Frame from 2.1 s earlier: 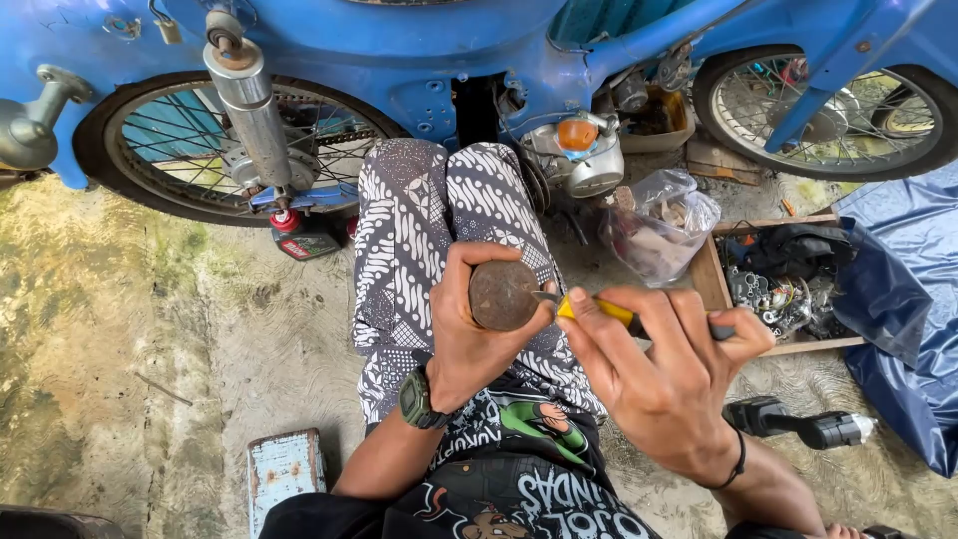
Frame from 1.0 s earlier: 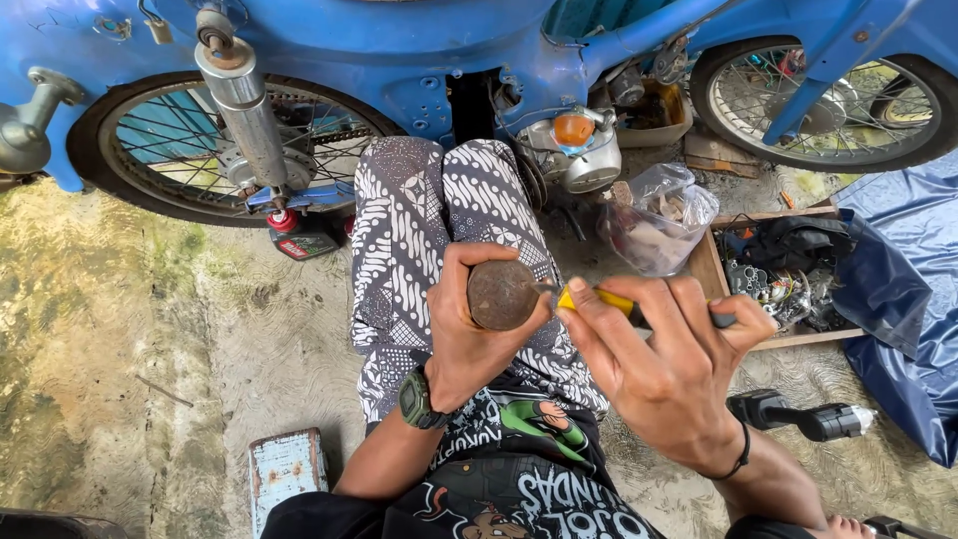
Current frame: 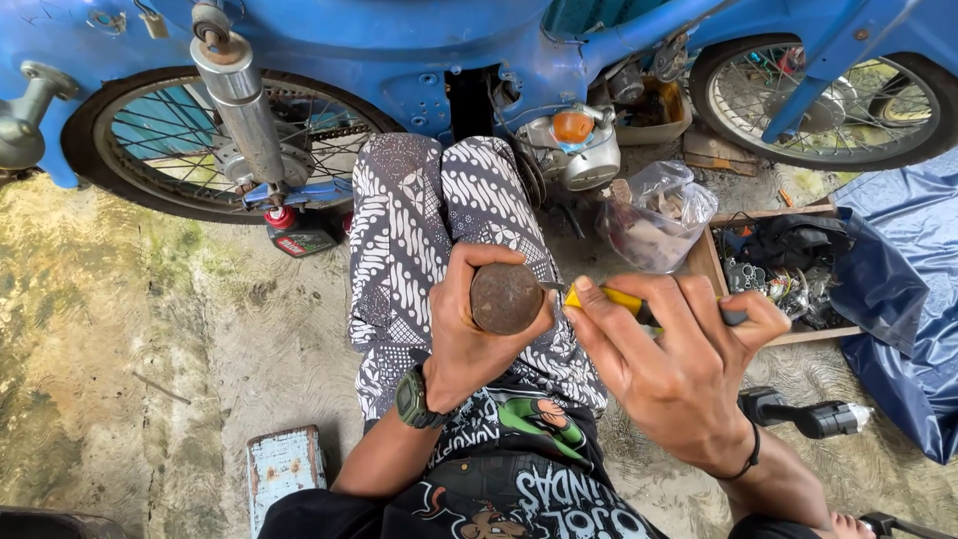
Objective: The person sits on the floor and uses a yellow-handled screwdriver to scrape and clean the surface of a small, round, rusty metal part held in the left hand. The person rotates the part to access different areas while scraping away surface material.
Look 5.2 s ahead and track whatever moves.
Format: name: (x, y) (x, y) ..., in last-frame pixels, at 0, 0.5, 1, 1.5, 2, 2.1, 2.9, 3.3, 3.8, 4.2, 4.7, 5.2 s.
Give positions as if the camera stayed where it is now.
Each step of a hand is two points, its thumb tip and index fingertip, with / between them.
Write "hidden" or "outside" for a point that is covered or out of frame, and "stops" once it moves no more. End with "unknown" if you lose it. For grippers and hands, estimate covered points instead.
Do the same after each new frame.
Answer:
yellow-handled scraping tool: (641, 305) (650, 311) (647, 313) (639, 315) (638, 315) (639, 308) (635, 311) (630, 314) (624, 312) (624, 306) stops
left hand: (554, 298)/(516, 260) (558, 307)/(520, 261) (556, 308)/(518, 263) (556, 305)/(517, 258) (553, 305)/(516, 259) (554, 305)/(514, 258) (554, 301)/(514, 256) (553, 299)/(509, 256) (550, 294)/(508, 254) (550, 290)/(507, 250) stops
right hand: (567, 295)/(586, 305) (574, 299)/(594, 309) (565, 303)/(586, 308) (564, 310)/(581, 310) (562, 310)/(582, 310) (563, 300)/(583, 307) (555, 304)/(579, 309) (555, 305)/(575, 310) (550, 304)/(568, 305) (549, 292)/(568, 292) (549, 294)/(567, 300) (548, 298)/(567, 305)

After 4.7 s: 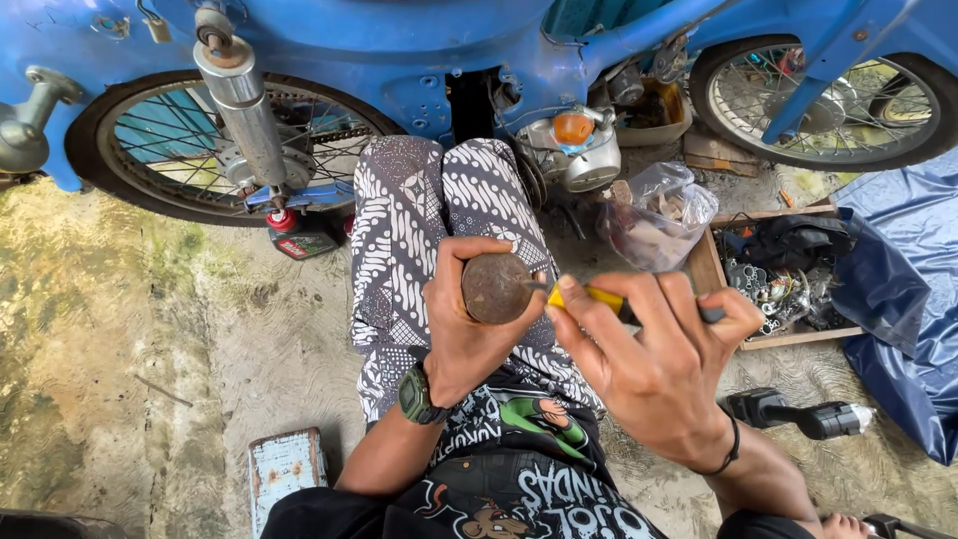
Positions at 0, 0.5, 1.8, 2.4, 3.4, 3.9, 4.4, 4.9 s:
left hand: (546, 288)/(503, 250) (545, 285)/(501, 249) (544, 279)/(501, 247) (541, 280)/(498, 244) (536, 271)/(491, 240) stops
right hand: (550, 294)/(568, 300) (550, 298)/(568, 305) (550, 293)/(567, 304) (544, 293)/(564, 308) (537, 290)/(554, 293) (544, 284)/(559, 285) (544, 276)/(559, 275) (531, 283)/(566, 297)

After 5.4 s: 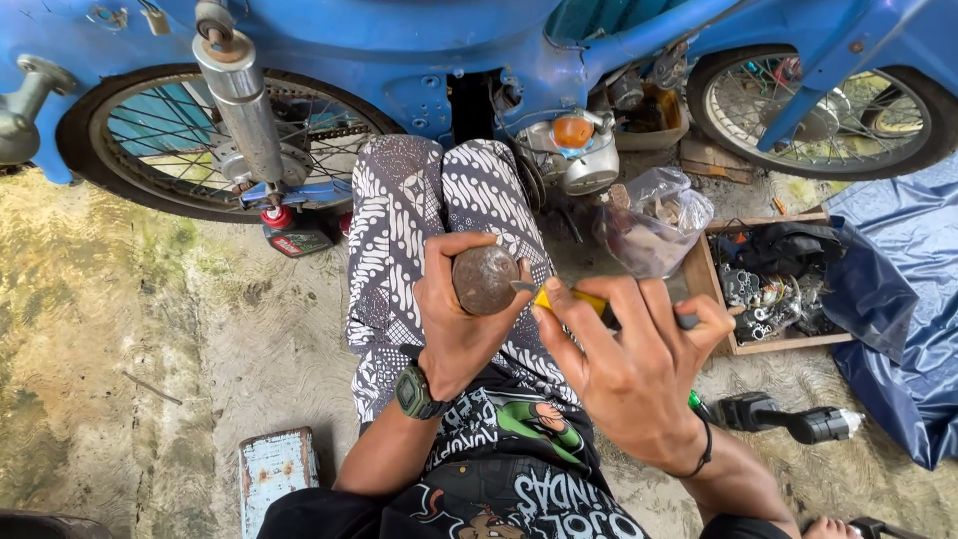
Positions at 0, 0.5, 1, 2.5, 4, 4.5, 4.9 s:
right hand: (535, 296)/(551, 300) (537, 292)/(554, 293) (541, 280)/(561, 282) (536, 283)/(554, 284) (532, 283)/(549, 286) (533, 290)/(550, 306) (536, 279)/(552, 285)

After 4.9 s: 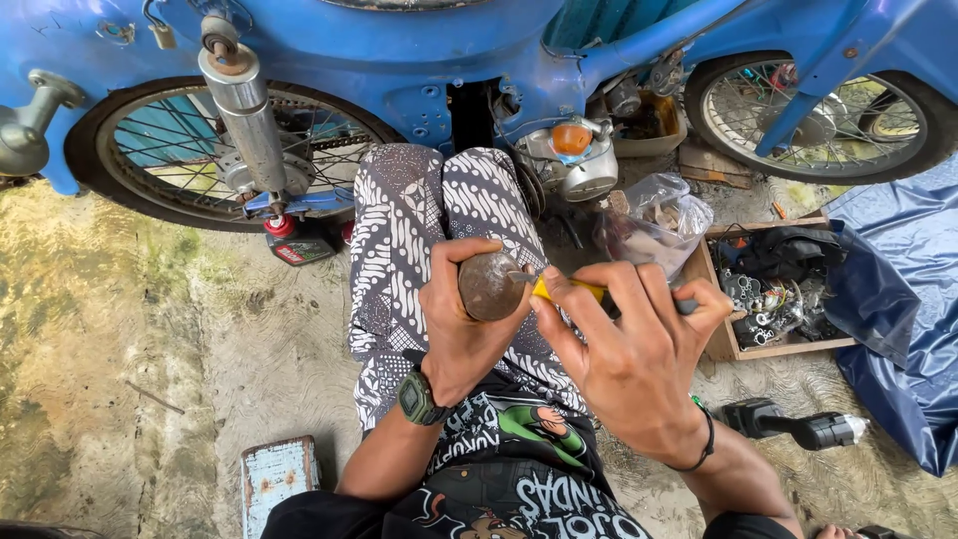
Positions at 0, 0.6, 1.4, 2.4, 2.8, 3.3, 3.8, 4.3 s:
round rusty metal part: (491, 286) (493, 286) (488, 285) (493, 290) (490, 288) (487, 277) (488, 268) (489, 251)
yellow-handled scraping tool: (605, 295) (607, 296) (603, 310) (607, 300) (607, 312) (652, 321) (660, 318) (620, 302)
left hand: (534, 282)/(493, 250) (539, 282)/(497, 248) (535, 280)/(492, 246) (542, 288)/(498, 250) (535, 280)/(493, 248) (535, 278)/(489, 242) (471, 250)/(495, 231) (522, 260)/(481, 195)
right hand: (536, 283)/(552, 289) (537, 282)/(556, 288) (532, 301)/(559, 323) (537, 290)/(551, 292) (542, 297)/(554, 311) (620, 319)/(632, 302) (633, 311)/(642, 300) (603, 296)/(602, 282)

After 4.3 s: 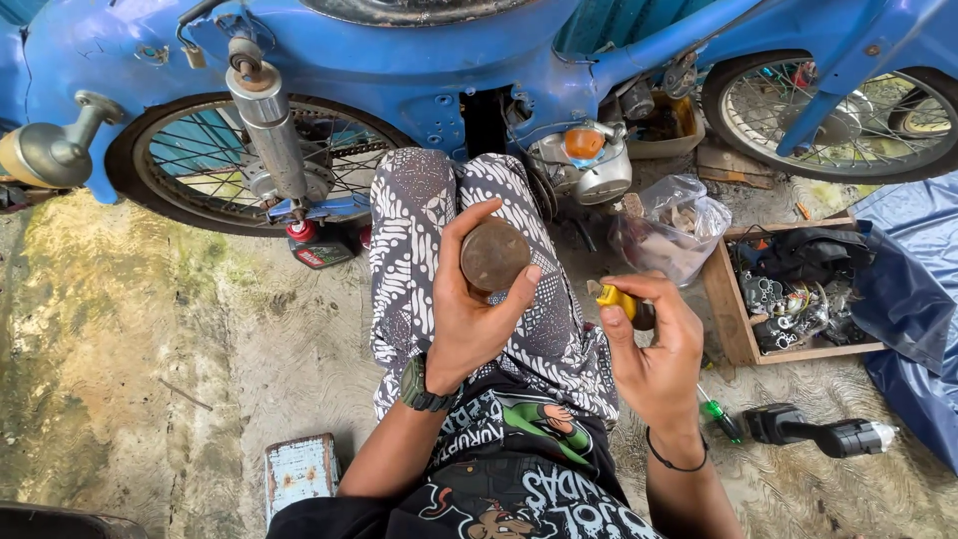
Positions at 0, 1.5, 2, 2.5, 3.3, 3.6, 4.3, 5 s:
round rusty metal part: (495, 256) (517, 240) (520, 251) (531, 263) (529, 275) (525, 281) (528, 288) (531, 290)
yellow-handled scraping tool: (626, 305) (595, 252) (587, 272) (599, 284) (617, 280) (610, 298) (611, 306) (615, 310)
left hand: (528, 265)/(488, 202) (482, 220)/(530, 200) (493, 229)/(534, 224) (506, 240)/(543, 238) (531, 303)/(551, 248) (543, 298)/(555, 257) (556, 303)/(559, 267) (561, 299)/(562, 272)
right hand: (608, 300)/(607, 286) (553, 238)/(568, 224) (517, 270)/(542, 252) (534, 276)/(545, 266) (553, 275)/(559, 268) (532, 295)/(554, 280) (536, 302)/(555, 286) (547, 299)/(561, 295)

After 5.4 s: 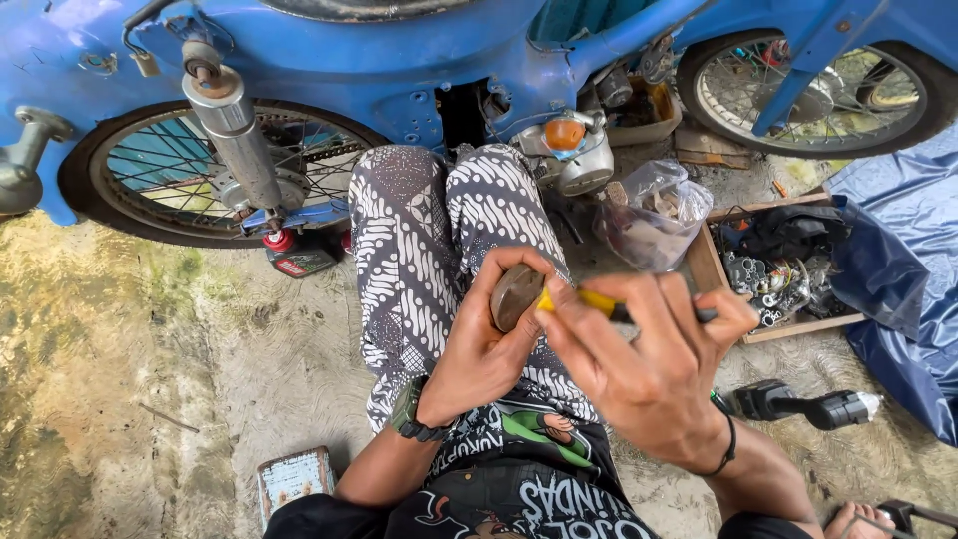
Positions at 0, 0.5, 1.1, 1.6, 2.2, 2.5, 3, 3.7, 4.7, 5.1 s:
round rusty metal part: (516, 296) (518, 301) (521, 302) (518, 303) (520, 303) (521, 305) (523, 309) stops
yellow-handled scraping tool: (614, 307) (611, 318) (625, 312) (625, 316) (628, 316) (631, 319) (630, 306) (626, 318) (628, 301) (621, 305)
left hand: (549, 298)/(549, 274) (549, 303)/(549, 279) (553, 300)/(552, 278) (546, 299)/(548, 279) (541, 300)/(546, 277) (540, 304)/(549, 281) (549, 306)/(552, 281) (553, 322)/(557, 288) (557, 312)/(561, 291) (554, 312)/(561, 290)
right hand: (529, 303)/(559, 298) (531, 313)/(551, 304) (543, 308)/(562, 298) (543, 305)/(565, 306) (550, 306)/(567, 310) (552, 308)/(570, 311) (539, 310)/(574, 313) (526, 327)/(579, 337) (531, 312)/(582, 318) (528, 317)/(574, 322)

